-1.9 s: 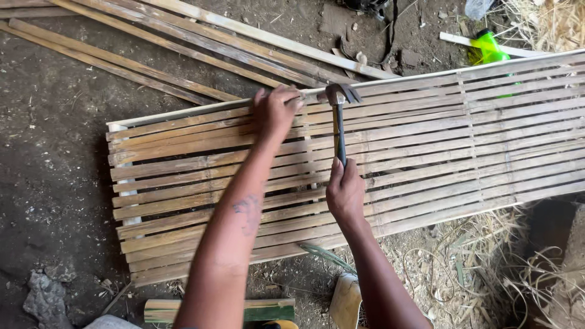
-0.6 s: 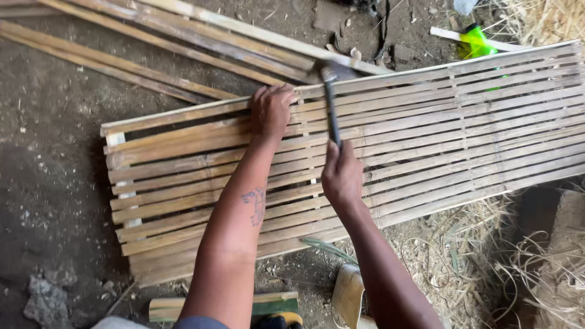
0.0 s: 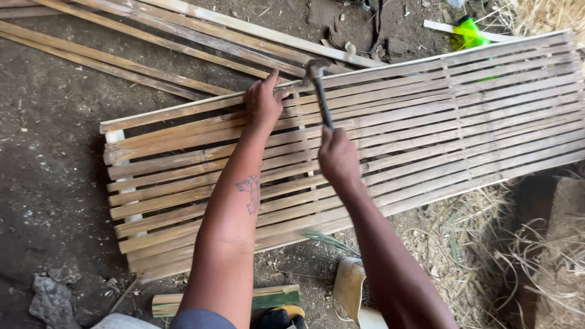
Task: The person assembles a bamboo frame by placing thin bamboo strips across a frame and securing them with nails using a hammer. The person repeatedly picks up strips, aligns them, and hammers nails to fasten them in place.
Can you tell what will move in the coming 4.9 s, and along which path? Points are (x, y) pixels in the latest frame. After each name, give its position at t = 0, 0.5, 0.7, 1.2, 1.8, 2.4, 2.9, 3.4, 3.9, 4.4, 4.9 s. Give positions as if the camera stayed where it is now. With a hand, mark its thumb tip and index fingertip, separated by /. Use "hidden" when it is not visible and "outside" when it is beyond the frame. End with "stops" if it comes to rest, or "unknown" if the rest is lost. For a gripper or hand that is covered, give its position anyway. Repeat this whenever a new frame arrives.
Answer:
claw hammer with yellow and black handle: (322, 99) (317, 99) (370, 159) (471, 258) (364, 246) (126, 138) (100, 143) (66, 148) (107, 132) (103, 133) (78, 105)
small yellowish plastic nail container: (356, 294) (356, 294) (356, 294) (393, 286) (352, 279) stops
left hand: (283, 91)/(276, 68) (277, 93)/(276, 81) (299, 115)/(294, 105) (368, 283)/(372, 280) (314, 278)/(321, 271) (87, 133)/(85, 128) (86, 134)/(86, 127) (85, 135)/(88, 129) (105, 129)/(75, 127) (117, 127)/(88, 134) (121, 129)/(90, 136)
right hand: (325, 133)/(330, 148) (323, 133)/(326, 147) (368, 202)/(360, 209) (456, 290)/(439, 298) (370, 292)/(356, 296) (148, 162)/(172, 169) (126, 163)/(150, 168) (92, 168)/(115, 167) (133, 160)/(153, 164) (131, 161)/(155, 169) (116, 151)/(132, 158)

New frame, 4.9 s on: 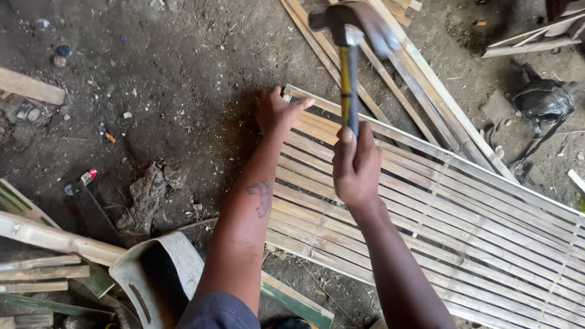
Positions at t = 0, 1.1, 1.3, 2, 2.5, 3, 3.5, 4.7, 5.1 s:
claw hammer with yellow and black handle: (349, 80) (424, 298) outside outside outside outside (516, 235) (483, 233) (496, 232)
left hand: (314, 104)/(281, 90) (344, 173)/(353, 156) outside outside outside (440, 237)/(444, 236) (463, 175)/(465, 174) (449, 167)/(450, 165) (449, 170)/(447, 167)
right hand: (345, 133)/(340, 143) outside outside outside outside outside (508, 271)/(483, 275) (473, 261)/(457, 267) (490, 262)/(480, 274)

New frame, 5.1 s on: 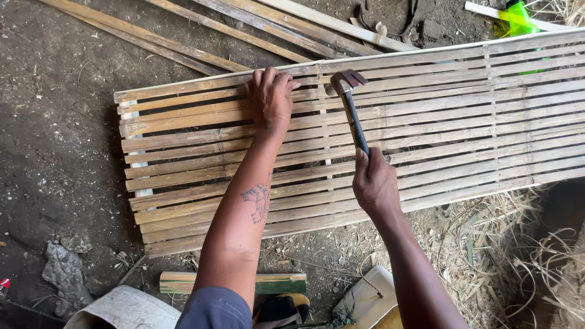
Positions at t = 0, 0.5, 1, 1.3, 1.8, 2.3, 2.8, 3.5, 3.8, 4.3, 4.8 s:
claw hammer with yellow and black handle: (353, 117) (348, 94) (358, 91) (347, 98) (390, 139) (485, 247) (462, 261) (356, 242) (311, 222) (173, 146) (141, 112)
small yellowish plastic nail container: (373, 303) (373, 303) (373, 303) (373, 303) (373, 303) (381, 290) (382, 310) (406, 315) (386, 305) (386, 305) hidden
left hand: (296, 82)/(292, 81) (296, 83)/(291, 82) (294, 83)/(291, 82) (294, 83)/(291, 84) (299, 93)/(301, 85) (369, 320)/(369, 318) outside (365, 321)/(362, 322) (301, 241)/(298, 244) (122, 126)/(110, 113) (118, 96)/(115, 92)
right hand: (360, 148)/(362, 163) (355, 127)/(362, 141) (361, 125)/(361, 140) (354, 132)/(358, 148) (384, 170)/(372, 182) (472, 283)/(449, 285) (452, 303)/(429, 303) (364, 289)/(350, 292) (324, 266)/(315, 273) (195, 176)/(207, 191) (165, 143)/(178, 140)

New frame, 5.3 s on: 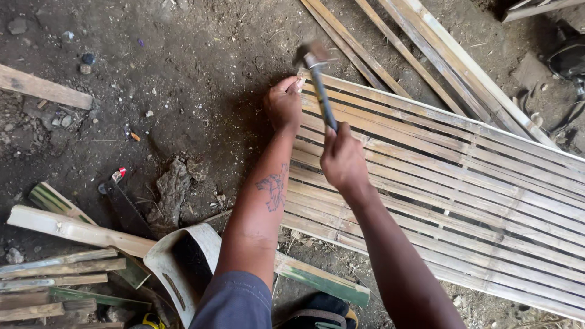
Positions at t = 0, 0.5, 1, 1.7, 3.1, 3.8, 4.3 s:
claw hammer with yellow and black handle: (323, 96) (341, 120) (342, 116) (323, 93) outside outside outside
left hand: (293, 86)/(296, 82) (313, 89)/(291, 79) (315, 91)/(291, 83) (316, 91)/(299, 84) outside outside outside
right hand: (329, 127)/(335, 134) (344, 145)/(347, 161) (347, 146)/(351, 165) (328, 125)/(333, 137) outside outside outside

